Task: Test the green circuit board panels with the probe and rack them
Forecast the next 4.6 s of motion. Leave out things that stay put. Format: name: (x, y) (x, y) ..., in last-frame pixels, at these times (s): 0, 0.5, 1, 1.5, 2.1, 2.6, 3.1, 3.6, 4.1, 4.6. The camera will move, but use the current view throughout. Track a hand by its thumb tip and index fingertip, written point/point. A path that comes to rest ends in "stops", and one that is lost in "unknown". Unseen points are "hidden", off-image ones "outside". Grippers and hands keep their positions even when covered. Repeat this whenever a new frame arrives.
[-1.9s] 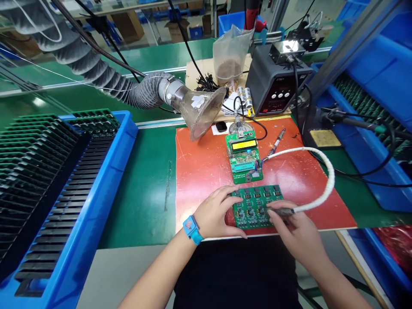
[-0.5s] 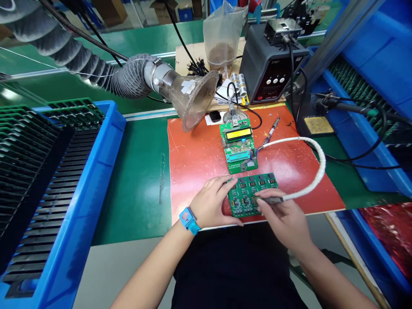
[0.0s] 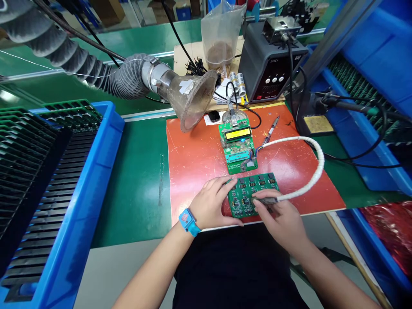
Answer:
test probe with white wrapped cable: (269, 201) (269, 200) (269, 200) (269, 200) (269, 200) (269, 200) (269, 200) (271, 200) (257, 202) (256, 203)
right hand: (257, 201)/(256, 197) (257, 199)/(256, 198) (257, 199)/(255, 198) (256, 199)/(255, 197) (256, 200)/(256, 198) (257, 200)/(256, 198) (257, 200)/(256, 198) (257, 201)/(256, 198) (247, 203)/(245, 200) (246, 201)/(244, 200)

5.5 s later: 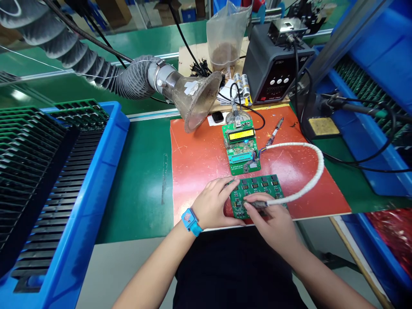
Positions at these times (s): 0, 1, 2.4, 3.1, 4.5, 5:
test probe with white wrapped cable: (259, 204) (260, 205) (303, 199) (301, 193) (298, 195) (296, 196)
green circuit board panel: (256, 197) (256, 197) (248, 197) (193, 174) stops
left hand: (247, 228)/(242, 180) (246, 227)/(242, 181) (234, 226)/(231, 182) (219, 210)/(219, 188) (239, 222)/(239, 201) (238, 225)/(237, 194)
right hand: (248, 203)/(247, 201) (248, 203)/(247, 202) (285, 197)/(285, 191) (288, 194)/(285, 186) (284, 196)/(281, 190) (283, 196)/(280, 191)

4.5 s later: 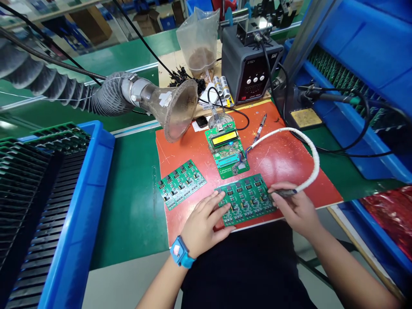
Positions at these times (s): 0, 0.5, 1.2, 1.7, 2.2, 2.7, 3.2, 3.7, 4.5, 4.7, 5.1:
test probe with white wrapped cable: (287, 192) (286, 193) (286, 192) (286, 193) (287, 193) (280, 196) (273, 198) stops
left hand: (234, 228)/(231, 205) (233, 230)/(228, 199) (234, 232)/(226, 212) stops
right hand: (274, 195)/(271, 189) (273, 195)/(271, 190) (272, 194)/(270, 189) (273, 194)/(271, 189) (273, 194)/(271, 189) (268, 197)/(266, 193) (262, 199)/(259, 195) stops

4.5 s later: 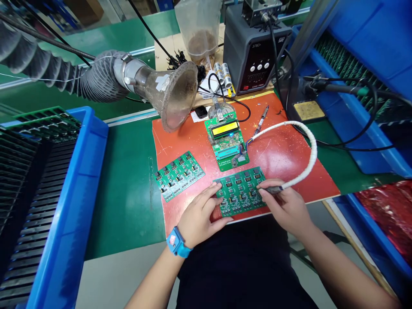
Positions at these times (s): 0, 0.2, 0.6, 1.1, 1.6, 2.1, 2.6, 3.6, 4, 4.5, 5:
test probe with white wrapped cable: (274, 190) (274, 190) (274, 190) (273, 189) (274, 190) (276, 188) (264, 192) (262, 193) (264, 196) (268, 194) (263, 194)
right hand: (262, 191)/(259, 188) (262, 191)/(259, 189) (262, 191)/(260, 188) (262, 190)/(259, 189) (262, 191)/(259, 190) (263, 190)/(261, 187) (253, 194)/(252, 191) stops

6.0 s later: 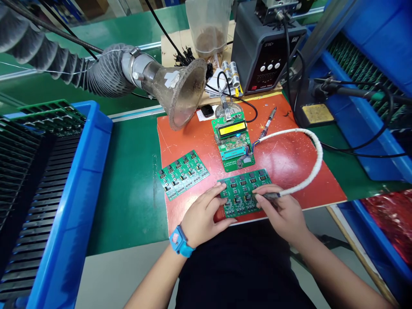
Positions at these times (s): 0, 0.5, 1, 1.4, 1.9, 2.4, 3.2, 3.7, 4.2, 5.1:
test probe with white wrapped cable: (271, 196) (271, 196) (271, 195) (271, 195) (271, 196) (271, 195) (263, 198) (261, 199) stops
right hand: (259, 195)/(257, 195) (259, 195)/(257, 195) (259, 196)/(257, 195) (259, 196)/(257, 195) (260, 196)/(257, 195) (259, 195)/(256, 195) (249, 199)/(248, 197) stops

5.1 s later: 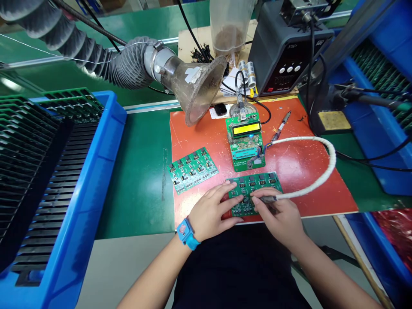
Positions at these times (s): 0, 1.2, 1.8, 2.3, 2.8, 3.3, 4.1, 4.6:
test probe with white wrapped cable: (268, 199) (268, 198) (268, 198) (269, 198) (260, 200) (252, 202) stops
left hand: (242, 221)/(243, 197) (240, 222)/(237, 188) stops
right hand: (256, 197)/(254, 197) (257, 198)/(255, 198) (256, 197)/(254, 198) (256, 198)/(254, 198) (247, 200)/(245, 198) (243, 200)/(241, 199) (245, 201)/(242, 201) (246, 202)/(243, 200)

